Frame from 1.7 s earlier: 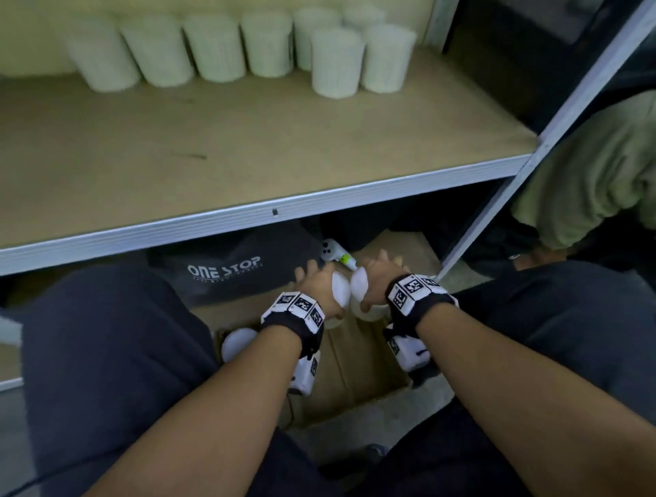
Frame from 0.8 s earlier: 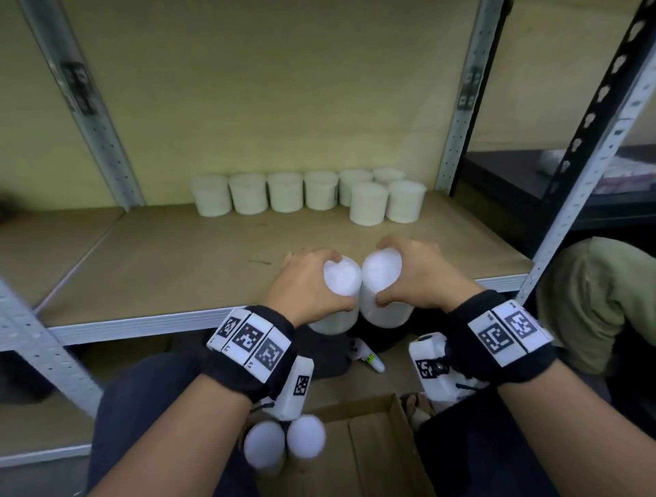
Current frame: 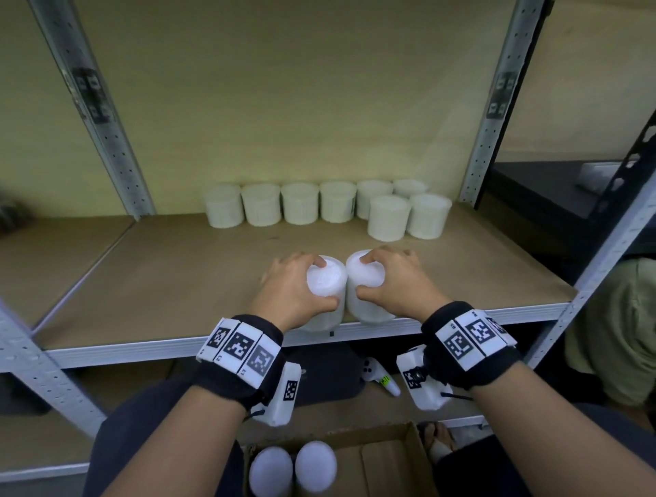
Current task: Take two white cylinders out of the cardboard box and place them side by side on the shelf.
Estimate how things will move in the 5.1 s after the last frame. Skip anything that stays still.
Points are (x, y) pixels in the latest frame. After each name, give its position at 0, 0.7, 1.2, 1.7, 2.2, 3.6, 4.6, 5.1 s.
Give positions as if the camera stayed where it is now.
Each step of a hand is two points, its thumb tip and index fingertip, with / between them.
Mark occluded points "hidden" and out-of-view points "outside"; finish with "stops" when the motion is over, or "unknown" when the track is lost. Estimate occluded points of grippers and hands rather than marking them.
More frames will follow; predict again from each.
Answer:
white cylinder tub: (325, 292) (322, 289) (317, 261) (310, 231) (311, 224) (307, 218) stops
white cylinder tub: (368, 286) (367, 282) (356, 255) (344, 227) (342, 221) (347, 218) stops
white cylinder tub: (271, 473) (271, 473) (271, 473) (271, 473) (271, 473) (271, 473) (281, 465) (281, 466)
left hand: (338, 298)/(325, 263) (320, 289)/(325, 270) (316, 257)/(316, 241) (309, 223)/(309, 213) (311, 215)/(309, 206) (294, 432)/(289, 408) (283, 469)/(280, 449) (283, 488)/(279, 446)
right hand: (353, 290)/(360, 262) (379, 282)/(369, 268) (362, 251)/(356, 240) (347, 219)/(344, 212) (348, 214)/(344, 207) (317, 409)/(316, 394) (304, 489)/(303, 449) (305, 494)/(302, 452)

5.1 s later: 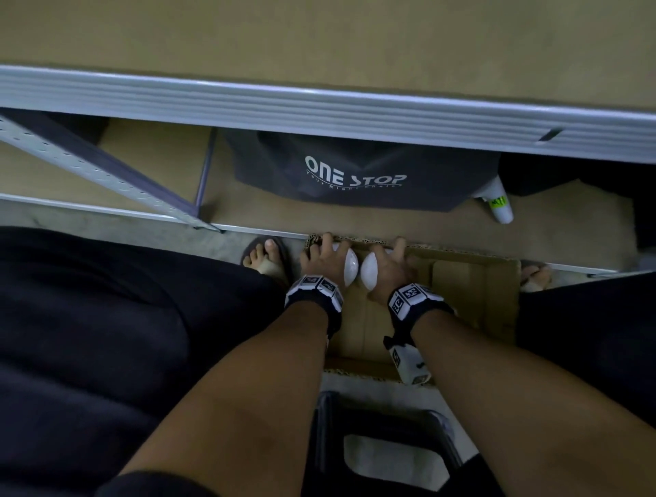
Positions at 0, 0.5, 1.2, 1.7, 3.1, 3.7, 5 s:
white cylinder tub: (346, 266) (352, 267) (364, 273) (468, 29) outside outside outside
white cylinder tub: (373, 271) (390, 268) (491, 268) outside outside outside outside
left hand: (346, 286)/(345, 246) (354, 302)/(352, 237) (391, 347)/(405, 164) unknown
right hand: (370, 299)/(371, 259) (382, 300)/(389, 239) (470, 336)/(492, 153) unknown

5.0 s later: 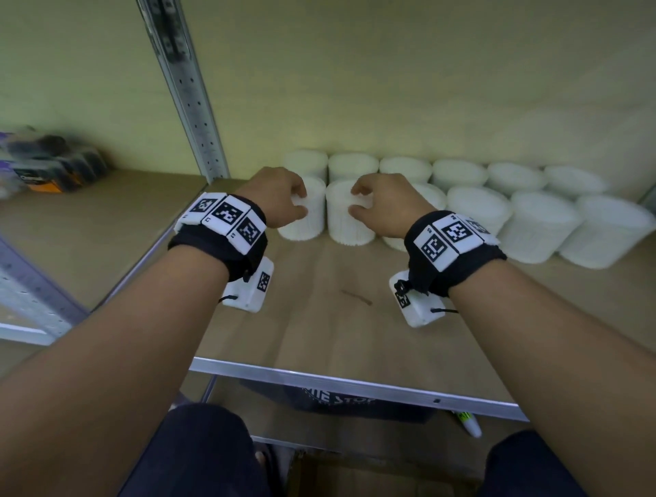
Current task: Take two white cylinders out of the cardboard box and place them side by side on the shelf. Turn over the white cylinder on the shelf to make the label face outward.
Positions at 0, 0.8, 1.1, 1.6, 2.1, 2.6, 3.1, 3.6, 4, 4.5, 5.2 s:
left hand: (307, 204)/(305, 187) (563, 200)/(543, 180) (577, 207)/(546, 193) stops
right hand: (351, 205)/(354, 190) (606, 199)/(608, 193) (609, 205)/(625, 203) (607, 206)/(623, 206) (615, 209)/(615, 197) (604, 204)/(623, 203) (618, 212)/(608, 198) (602, 208)/(623, 205) (627, 212)/(610, 200) (612, 208)/(623, 200) (615, 210)/(628, 205)

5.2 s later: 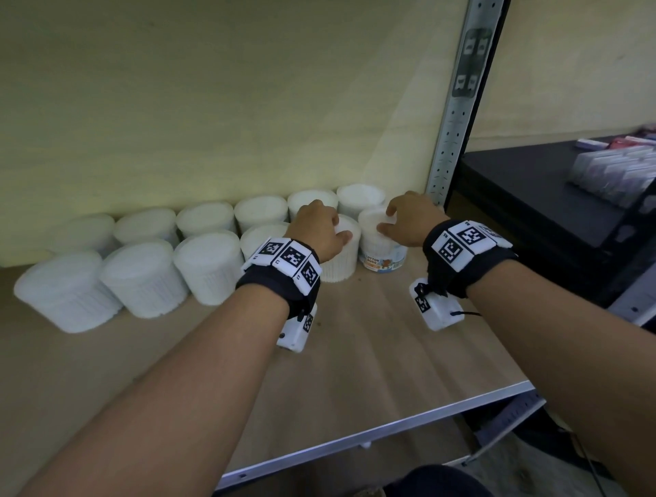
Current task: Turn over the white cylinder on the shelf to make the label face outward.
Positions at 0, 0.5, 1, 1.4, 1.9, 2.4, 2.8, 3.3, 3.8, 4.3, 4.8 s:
left hand: (350, 230)/(334, 220) (350, 230)/(334, 222) (350, 229)/(334, 221) (350, 229)/(335, 220) (344, 233)/(338, 219) (349, 227)/(330, 214) (341, 235)/(337, 214) (352, 232)/(328, 216) (334, 234)/(343, 213) (350, 234)/(336, 216) (350, 235)/(337, 217)
right hand: (379, 222)/(393, 213) (369, 220)/(394, 213) (379, 219)/(383, 206) (369, 223)/(381, 206) (369, 224)/(384, 215) stops

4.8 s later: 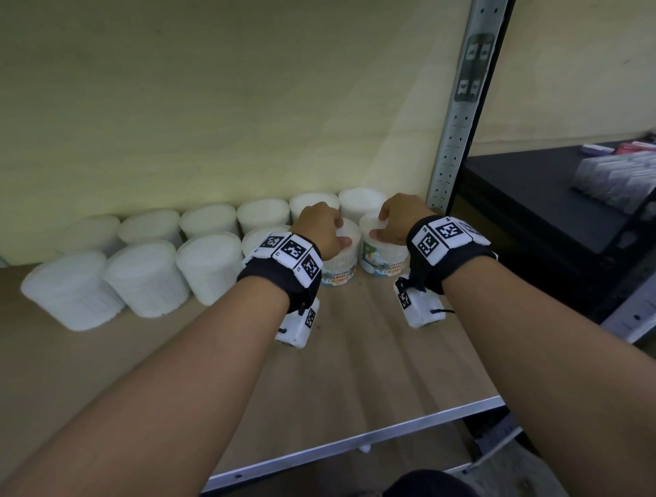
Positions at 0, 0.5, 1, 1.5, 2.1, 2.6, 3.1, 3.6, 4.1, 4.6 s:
white cylinder tub: (257, 243) (257, 243) (257, 243) (257, 243) (257, 243) (257, 243) (257, 243) (267, 261) stops
white cylinder tub: (338, 254) (353, 283) (383, 346) (396, 372) (395, 370) (376, 378) stops
white cylinder tub: (384, 246) (402, 272) (446, 333) (465, 360) (465, 360) (465, 334) stops
left hand: (350, 238)/(338, 220) (365, 266)/(351, 246) (406, 330)/(385, 303) (425, 362)/(401, 328) (419, 354)/(398, 321) (341, 303)/(328, 278) (215, 258)/(209, 237) (222, 255)/(216, 237) stops
right hand: (369, 228)/(388, 217) (386, 254)/(400, 237) (427, 314)/(438, 285) (445, 337)/(456, 304) (444, 338)/(454, 304) (390, 300)/(400, 270) (245, 249)/(266, 236) (243, 249)/(273, 228) (264, 254)/(268, 230) (250, 247)/(276, 226)

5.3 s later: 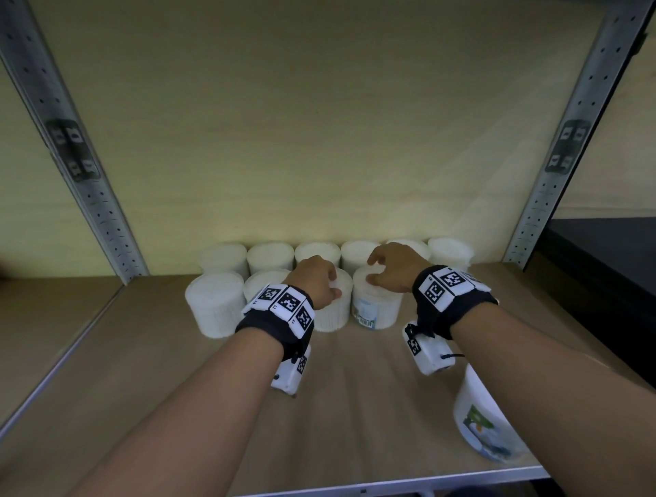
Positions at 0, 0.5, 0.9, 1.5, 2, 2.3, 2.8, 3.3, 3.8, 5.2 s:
left hand: (340, 289)/(332, 273) (340, 290)/(332, 274) (340, 290)/(332, 274) (339, 290)/(332, 275) (340, 290)/(332, 274) (340, 290)/(332, 275) (324, 293)/(335, 277) (343, 289)/(326, 271) (322, 289)/(342, 271) (326, 292)/(335, 271)
right hand: (366, 278)/(370, 262) (372, 292)/(373, 270) (368, 283)/(379, 266) (387, 291)/(374, 270) (369, 290)/(387, 273) (388, 287)/(373, 268) (385, 289)/(373, 267) stops

